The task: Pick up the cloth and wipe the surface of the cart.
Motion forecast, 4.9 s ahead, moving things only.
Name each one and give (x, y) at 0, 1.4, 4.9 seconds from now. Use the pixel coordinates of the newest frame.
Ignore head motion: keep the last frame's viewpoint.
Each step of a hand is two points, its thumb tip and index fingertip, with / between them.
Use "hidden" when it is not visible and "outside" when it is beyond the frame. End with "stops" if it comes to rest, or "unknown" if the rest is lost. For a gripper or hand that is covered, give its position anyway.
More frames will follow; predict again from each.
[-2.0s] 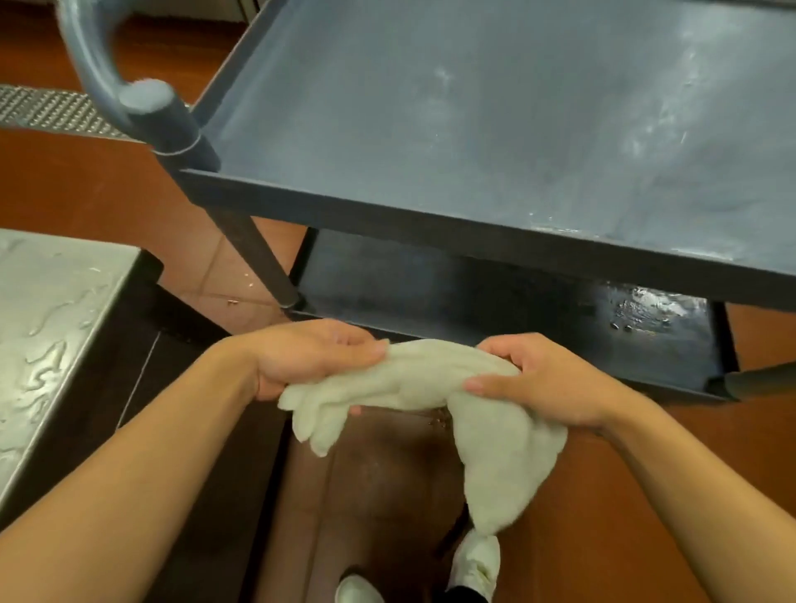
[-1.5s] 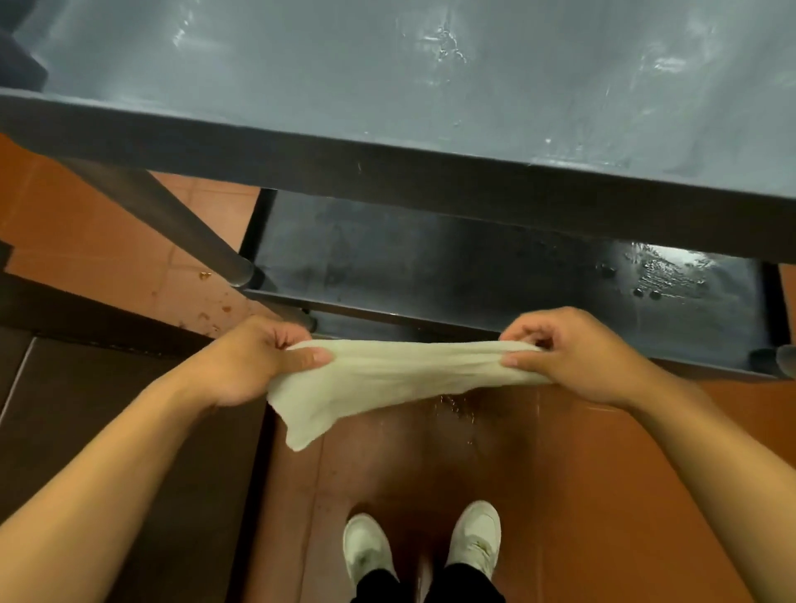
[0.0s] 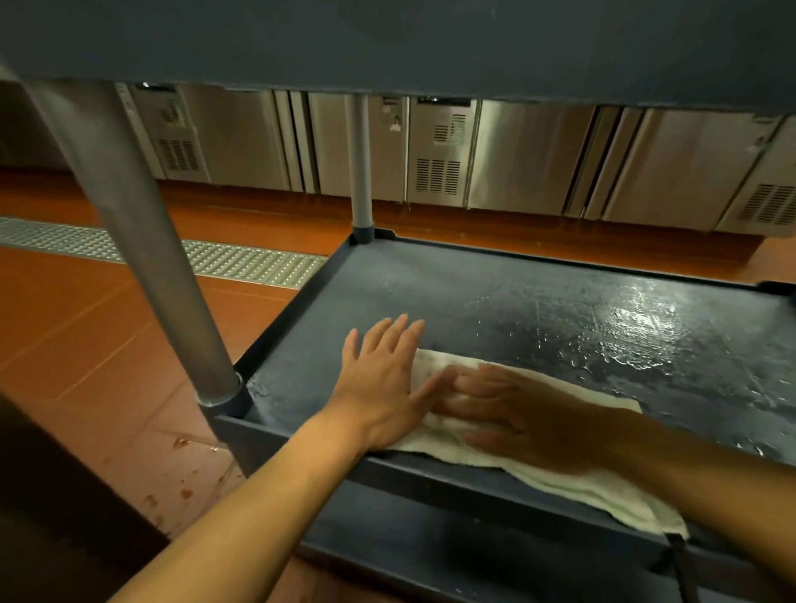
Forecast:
white cloth: (504, 429) (402, 407) (309, 319)
left hand: (448, 367)/(421, 318) (398, 380)/(355, 329) (401, 438)/(336, 344)
right hand: (461, 426)/(427, 394) (366, 434)/(331, 399) (271, 298)/(259, 294)

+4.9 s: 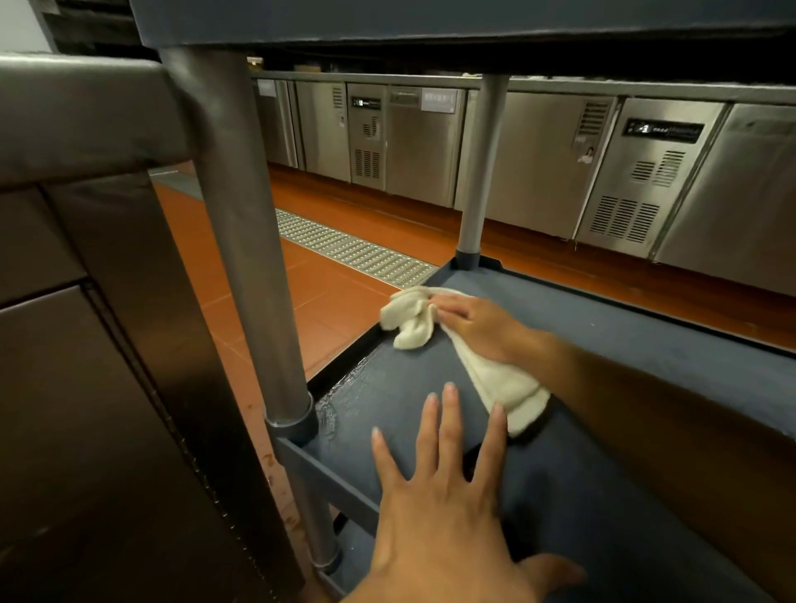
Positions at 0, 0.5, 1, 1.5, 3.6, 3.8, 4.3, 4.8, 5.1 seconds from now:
white cloth: (463, 348) (512, 314) (511, 384) (508, 503) (454, 379) (566, 359) (661, 380) outside outside
left hand: (573, 558)/(509, 398) (584, 555)/(514, 404) (591, 559)/(521, 389) (643, 592)/(530, 399) (569, 517)/(511, 378) (581, 521)/(509, 391) (763, 542)/(647, 407) (768, 577)/(627, 447) outside/(641, 450)
right hand: (433, 315)/(419, 307) (488, 292)/(490, 294) unknown

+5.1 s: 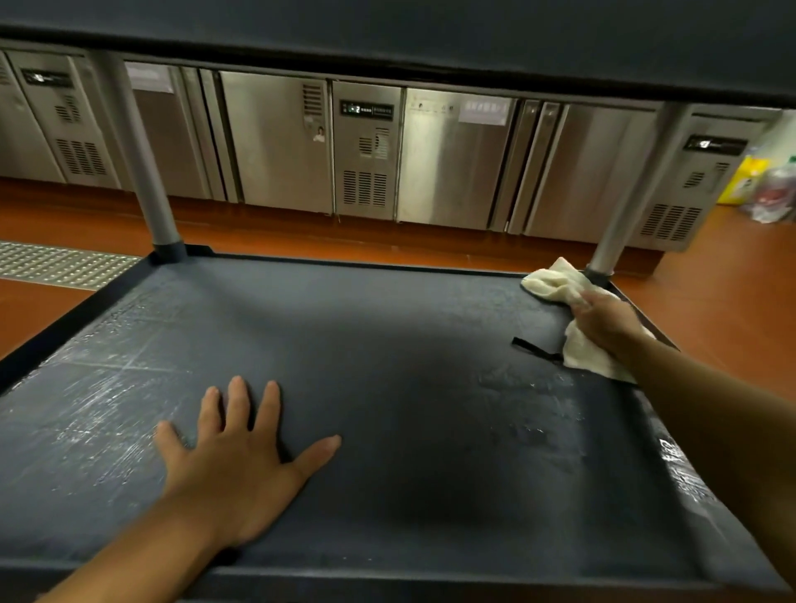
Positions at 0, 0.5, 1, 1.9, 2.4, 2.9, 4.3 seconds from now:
white cloth: (582, 317) (451, 422) (644, 384) (713, 472) (707, 479) (425, 367) (129, 415)
right hand: (561, 296)/(565, 299) (449, 423)/(417, 397) (638, 371)/(619, 364) (692, 482)/(702, 482) (672, 455)/(741, 434) (380, 370)/(374, 353) (216, 449)/(216, 405)

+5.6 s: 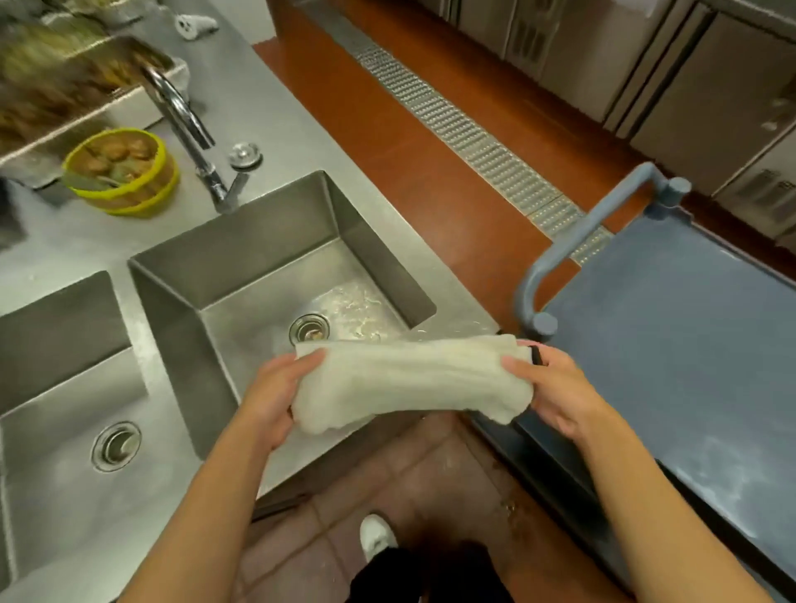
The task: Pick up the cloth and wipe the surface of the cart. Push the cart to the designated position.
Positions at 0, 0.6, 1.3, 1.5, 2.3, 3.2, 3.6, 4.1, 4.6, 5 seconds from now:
white cloth: (413, 377) (346, 256) (316, 168) (308, 174) stops
gray-blue utility cart: (684, 385) (684, 385) (684, 385) (684, 385) (684, 385) (684, 385) (684, 385) outside outside outside
left hand: (324, 357)/(328, 354) (275, 251)/(277, 257) (276, 180)/(270, 189) (306, 191)/(283, 176) (329, 139)/(318, 158) outside outside outside outside outside
right hand: (504, 365)/(496, 350) (401, 203)/(400, 210) (344, 124)/(357, 118) (333, 182)/(335, 165) (405, 116)/(386, 143) outside unknown

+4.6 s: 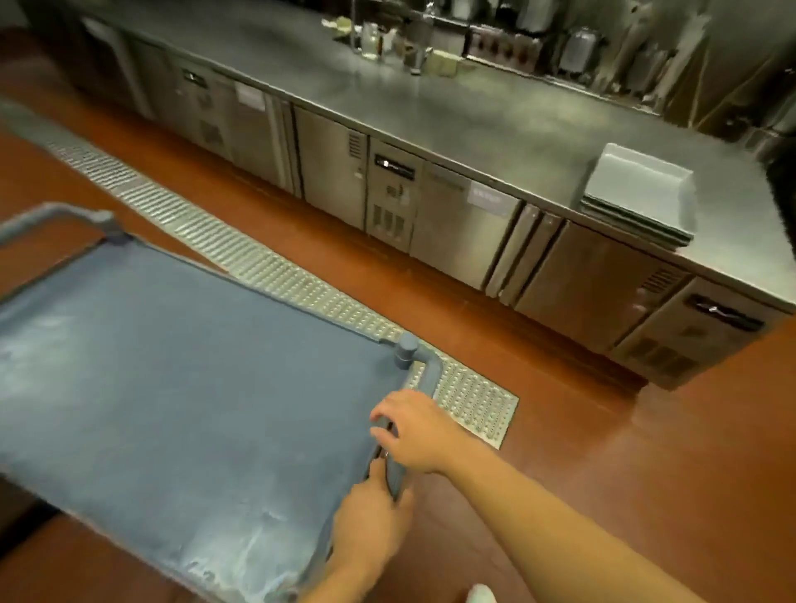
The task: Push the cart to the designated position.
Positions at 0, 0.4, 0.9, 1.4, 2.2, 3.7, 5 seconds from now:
gray-blue utility cart: (187, 398) (267, 402) (340, 424) (421, 427) (534, 331) (702, 255) (686, 226)
left hand: (408, 477)/(386, 457) (426, 468)/(400, 494) (475, 516)/(457, 556) (502, 553)/(483, 591) (604, 402)/(605, 430) (747, 325)/(761, 342) (725, 284)/(717, 301)
right hand: (372, 426)/(378, 421) (413, 415)/(427, 419) (481, 462)/(500, 467) (551, 536)/(562, 511) (605, 369)/(616, 365) (742, 295)/(752, 301) (729, 263)/(736, 271)

